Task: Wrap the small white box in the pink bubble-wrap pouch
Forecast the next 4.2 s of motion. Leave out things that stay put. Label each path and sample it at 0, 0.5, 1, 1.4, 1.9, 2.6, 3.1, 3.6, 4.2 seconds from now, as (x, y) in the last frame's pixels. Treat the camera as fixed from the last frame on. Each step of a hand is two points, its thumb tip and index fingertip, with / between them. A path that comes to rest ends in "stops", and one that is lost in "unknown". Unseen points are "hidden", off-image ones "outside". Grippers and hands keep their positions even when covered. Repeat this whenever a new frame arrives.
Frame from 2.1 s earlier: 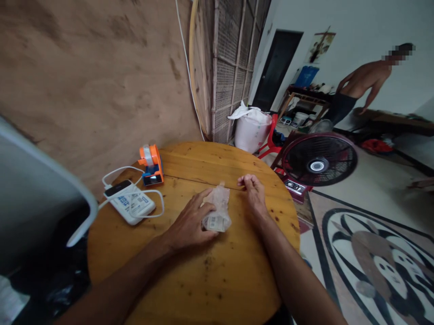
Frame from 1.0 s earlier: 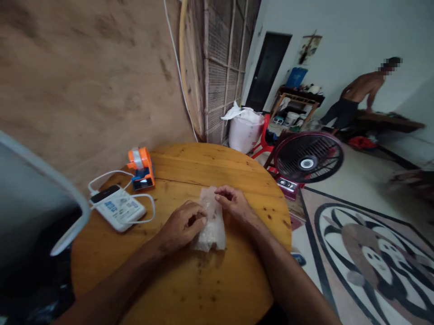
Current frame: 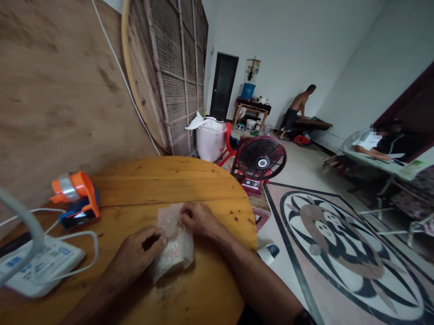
small white box with red logo: (170, 254) (171, 255) (171, 255) (169, 255) (171, 254) (171, 254) (173, 254) (174, 242) (174, 242)
pink bubble-wrap pouch: (173, 241) (173, 241) (173, 243) (172, 243) (172, 243) (171, 243) (173, 238) (174, 229) (174, 223)
left hand: (166, 239)/(165, 243) (164, 236)/(160, 245) (164, 235)/(158, 246) (162, 235)/(156, 246) (162, 233)/(154, 245) (158, 233)/(154, 242) (148, 233)/(146, 240) (141, 228)/(139, 231) (136, 227)/(135, 216)
right hand: (185, 217)/(180, 216) (187, 217)/(181, 217) (188, 217)/(181, 217) (188, 216)/(182, 217) (185, 214)/(183, 219) (185, 214)/(183, 219) (187, 208)/(187, 215) (199, 205)/(197, 211) (204, 203)/(203, 207)

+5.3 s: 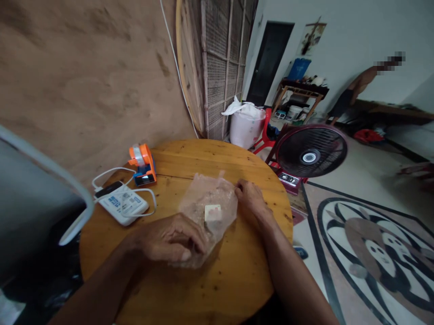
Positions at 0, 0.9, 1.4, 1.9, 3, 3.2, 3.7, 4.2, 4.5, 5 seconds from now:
left hand: (194, 254)/(210, 256) (217, 280)/(234, 280) (209, 201)/(213, 194) unknown
right hand: (239, 189)/(235, 190) (237, 188)/(233, 187) (228, 188)/(226, 183) (226, 180)/(223, 185) (238, 183)/(235, 183) (233, 179)/(229, 177) (224, 203)/(219, 205) (235, 220)/(234, 221) (232, 228)/(229, 229) (216, 224)/(213, 204)

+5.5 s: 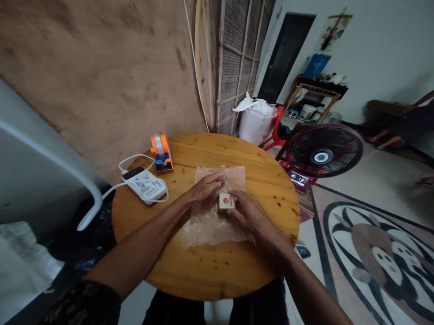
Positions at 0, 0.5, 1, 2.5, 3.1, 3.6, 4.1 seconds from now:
small white box with red logo: (227, 202) (244, 201) (273, 195) stops
left hand: (221, 184)/(227, 176) (230, 193)/(237, 185) (224, 209)/(240, 195) (218, 205)/(223, 201) (218, 204)/(222, 201) (216, 205)/(221, 202) (215, 207)/(221, 201)
right hand: (230, 209)/(227, 193) (247, 209)/(246, 193) (278, 195)/(284, 182) (234, 205)/(233, 193) (238, 202)/(237, 191) stops

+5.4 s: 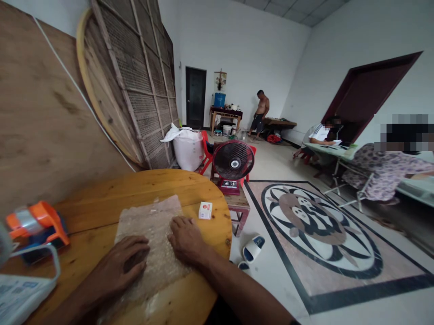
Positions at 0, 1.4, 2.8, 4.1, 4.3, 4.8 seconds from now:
small white box with red logo: (205, 210) (205, 210) (157, 204) (150, 241) stops
pink bubble-wrap pouch: (151, 251) (151, 252) (141, 249) (145, 246) stops
left hand: (145, 261)/(150, 249) (143, 260)/(151, 249) (143, 272)/(149, 249) (128, 264)/(144, 232) (127, 264)/(146, 231) (134, 261)/(148, 231)
right hand: (169, 236)/(170, 227) (168, 236)/(170, 226) (156, 215)/(158, 204) (154, 250)/(146, 233) (155, 250)/(147, 231) (156, 246)/(148, 231)

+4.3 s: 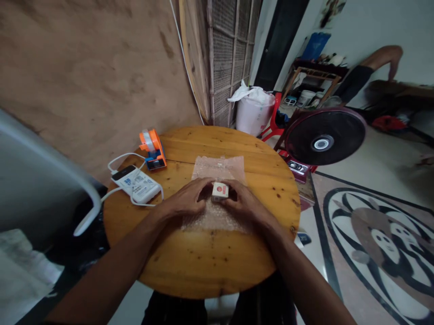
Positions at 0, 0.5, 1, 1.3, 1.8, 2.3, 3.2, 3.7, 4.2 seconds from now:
pink bubble-wrap pouch: (217, 194) (217, 194) (217, 194) (217, 194) (217, 194) (217, 194) (219, 195) (218, 188) (217, 181)
left hand: (202, 200)/(218, 182) (208, 201)/(220, 183) (214, 198)/(219, 183) (213, 198)/(219, 183) (212, 197)/(216, 183) (212, 197)/(217, 183) (213, 197)/(217, 182) (212, 197)/(219, 183) (210, 189)/(219, 184)
right hand: (223, 201)/(219, 182) (225, 198)/(220, 183) (226, 200)/(224, 179) (227, 201)/(223, 180) (229, 200)/(225, 181) (232, 201)/(230, 181) (232, 250)/(228, 227) (232, 217)/(228, 219) (233, 199)/(229, 205)

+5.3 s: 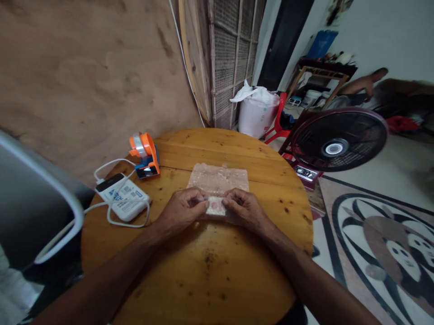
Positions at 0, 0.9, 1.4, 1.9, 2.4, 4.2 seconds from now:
left hand: (207, 203)/(204, 209) (205, 203)/(205, 205) (205, 203)/(203, 205) (205, 200)/(204, 200) (197, 198)/(194, 194) (218, 210)/(218, 217)
right hand: (224, 200)/(227, 206) (224, 199)/(227, 199) (223, 204)/(218, 207) (218, 220)/(216, 212) (217, 220)/(221, 215) (237, 220)/(228, 198)

